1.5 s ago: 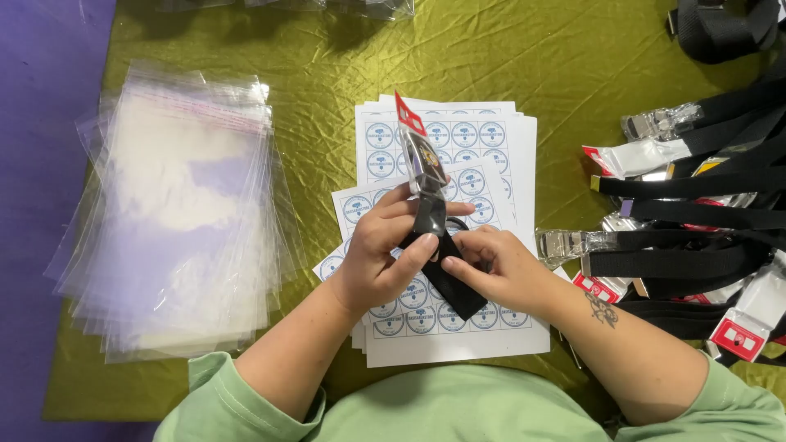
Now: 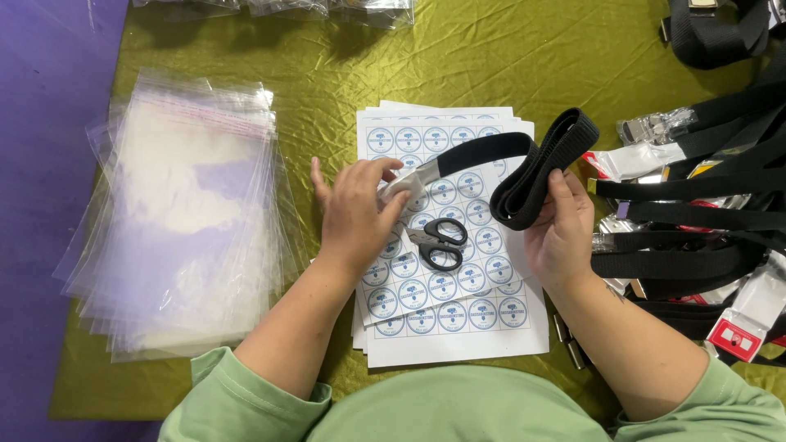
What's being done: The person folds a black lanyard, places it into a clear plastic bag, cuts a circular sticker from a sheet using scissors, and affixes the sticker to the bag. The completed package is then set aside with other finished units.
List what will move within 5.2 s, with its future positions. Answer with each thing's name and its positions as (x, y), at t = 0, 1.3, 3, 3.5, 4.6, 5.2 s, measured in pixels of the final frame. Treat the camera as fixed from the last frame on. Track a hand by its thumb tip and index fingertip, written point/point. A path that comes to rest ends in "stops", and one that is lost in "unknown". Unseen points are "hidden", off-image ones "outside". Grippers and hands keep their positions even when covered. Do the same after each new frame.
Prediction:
black lanyard strap with buckle and red tag: (516, 172) (447, 204) (512, 89) (512, 110) (473, 149) (509, 134)
left hand: (409, 196)/(401, 170) (386, 196)/(398, 165) (372, 204)/(376, 149) (382, 199)/(376, 143) (383, 201)/(396, 156) (385, 203)/(410, 174)
right hand: (556, 168)/(545, 179) (492, 246)/(497, 220) (656, 6)/(687, 8) (469, 181)/(416, 172) (501, 256)/(498, 228) (452, 201)/(450, 182)

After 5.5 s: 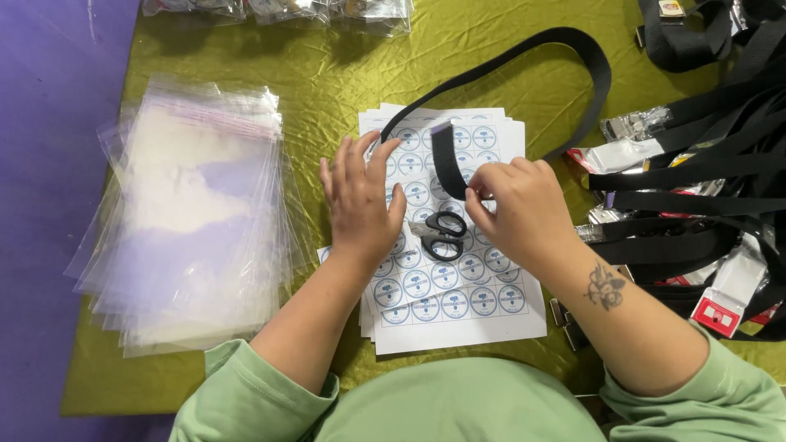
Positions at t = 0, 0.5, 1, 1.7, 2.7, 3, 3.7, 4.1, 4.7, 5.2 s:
black lanyard strap with buckle and red tag: (504, 129) (490, 136) (490, 143) (497, 163) (504, 164) (496, 172) (489, 186) (470, 182) (474, 176) (460, 183)
left hand: (393, 188)/(396, 143) (443, 199)/(444, 179) (441, 190)/(454, 205) (454, 203)/(460, 221) (473, 218)/(471, 221) (484, 234)/(475, 212) (471, 210)/(487, 214) (458, 205)/(463, 183) (488, 227)/(471, 183) (459, 214)/(453, 200)
right hand: (466, 191)/(476, 195) (475, 207)/(474, 203) (540, 165)/(524, 140) (540, 218)/(543, 207) (520, 203)/(517, 180) (502, 209)/(505, 190) (491, 247)/(476, 246) (472, 259)/(458, 261) (478, 242)/(490, 221) (488, 222)/(482, 202)

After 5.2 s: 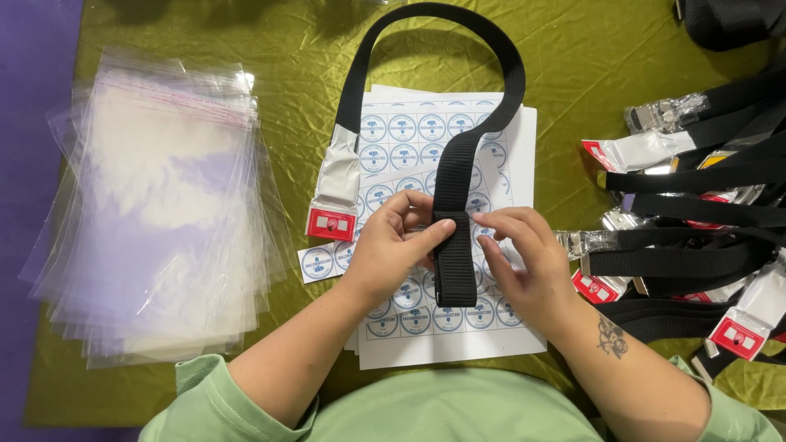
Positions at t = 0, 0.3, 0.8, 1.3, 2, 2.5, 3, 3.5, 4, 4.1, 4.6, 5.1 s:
black lanyard strap with buckle and red tag: (452, 190) (461, 190) (450, 190) (453, 190) (471, 196) (450, 196) (453, 196) (447, 196) (455, 202) (460, 206) (456, 214) (454, 190)
left hand: (450, 226)/(444, 208) (460, 238)/(458, 216) (440, 210)/(453, 192) (449, 219)/(447, 195) (461, 232)/(462, 222) (442, 213)/(453, 200) (456, 218)/(454, 190) (447, 213)/(444, 193) (452, 221)/(455, 205) (458, 225)/(460, 211) (450, 217)/(461, 200) (449, 214)/(452, 188)
right hand: (482, 236)/(475, 216) (480, 240)/(470, 220) (475, 253)/(460, 247) (471, 254)/(467, 259) (492, 232)/(476, 216) (474, 263)/(466, 255) (474, 252)/(481, 267) (496, 241)/(488, 217) (496, 240)/(482, 194) (492, 234)/(474, 208) (480, 249)/(465, 241) (477, 244)/(476, 247)

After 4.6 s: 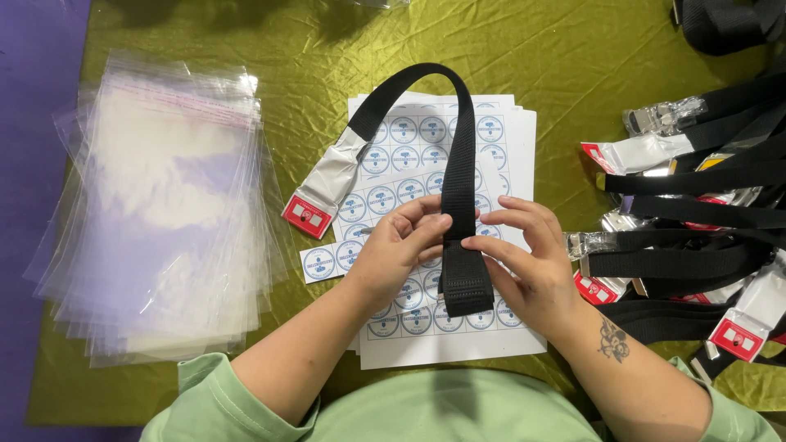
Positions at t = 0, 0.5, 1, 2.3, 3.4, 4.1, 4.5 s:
black lanyard strap with buckle and red tag: (457, 215) (455, 191) (451, 194) (455, 251) (425, 199) (424, 201) (447, 219)
left hand: (451, 218)/(462, 202) (449, 215)/(453, 189) (448, 214)/(446, 191) (448, 214)/(454, 209) (449, 219)/(440, 202) (441, 207)/(437, 197) (462, 231)/(466, 220)
right hand: (480, 250)/(466, 242) (477, 245)/(476, 248) (466, 252)/(472, 248) (479, 292)/(452, 295) (445, 281)/(489, 199) (505, 249)/(479, 204) (482, 250)/(462, 229)

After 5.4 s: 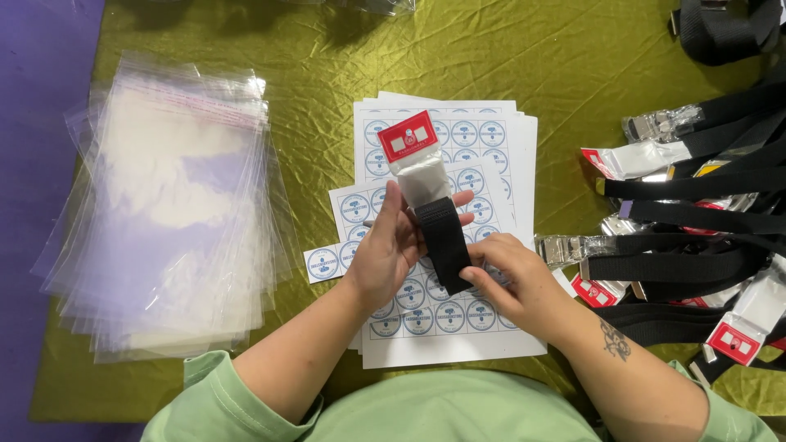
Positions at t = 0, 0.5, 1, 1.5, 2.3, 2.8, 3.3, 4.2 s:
black lanyard strap with buckle and red tag: (435, 219) (453, 219) (468, 254) (482, 239) (511, 206) (489, 206) (480, 214) (465, 221)
left hand: (393, 188)/(440, 175) (475, 246)/(459, 191) (482, 275)/(487, 247) (471, 252)/(497, 243) (472, 252)/(465, 200) (442, 234)/(451, 191) (432, 233)/(445, 197) (293, 132)/(252, 98)
right hand: (464, 270)/(458, 260) (491, 235)/(495, 216) (517, 226)/(494, 220) (507, 240)/(492, 234) (492, 235)/(493, 218) (487, 235)/(507, 194) (480, 246)/(516, 167) (481, 235)/(487, 208)

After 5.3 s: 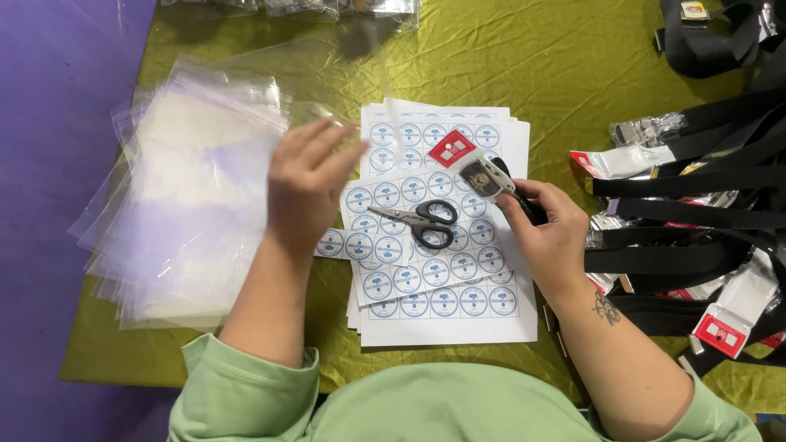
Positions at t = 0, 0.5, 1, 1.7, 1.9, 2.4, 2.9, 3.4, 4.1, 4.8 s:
black lanyard strap with buckle and red tag: (489, 179) (469, 197) (504, 165) (523, 158) (523, 156) (522, 159) (505, 179) (462, 216) (482, 208) (470, 198)
clear plastic bag: (313, 110) (363, 149) (366, 150) (402, 150) (412, 149) (409, 145) (402, 104) (395, 90) (428, 132) (422, 156)
black-handled scissors: (420, 222) (420, 222) (420, 222) (414, 213) (405, 198) (416, 198) stops
left hand: (352, 152)/(362, 147) (466, 224)/(423, 138) (412, 191)/(414, 187) (454, 245)/(459, 218) (443, 226)/(448, 223) (399, 189)/(412, 171) (402, 174)/(419, 143) (413, 178)/(436, 149) (464, 218)/(500, 203) (430, 183)/(418, 153)
right hand: (502, 194)/(512, 182) (483, 207)/(491, 195) (518, 183)/(521, 176) (531, 172)/(531, 166) (529, 173)/(529, 167) (530, 173)/(529, 167) (517, 193)/(516, 190) (469, 221)/(467, 233) (491, 197)/(488, 211) (477, 208)/(478, 211)

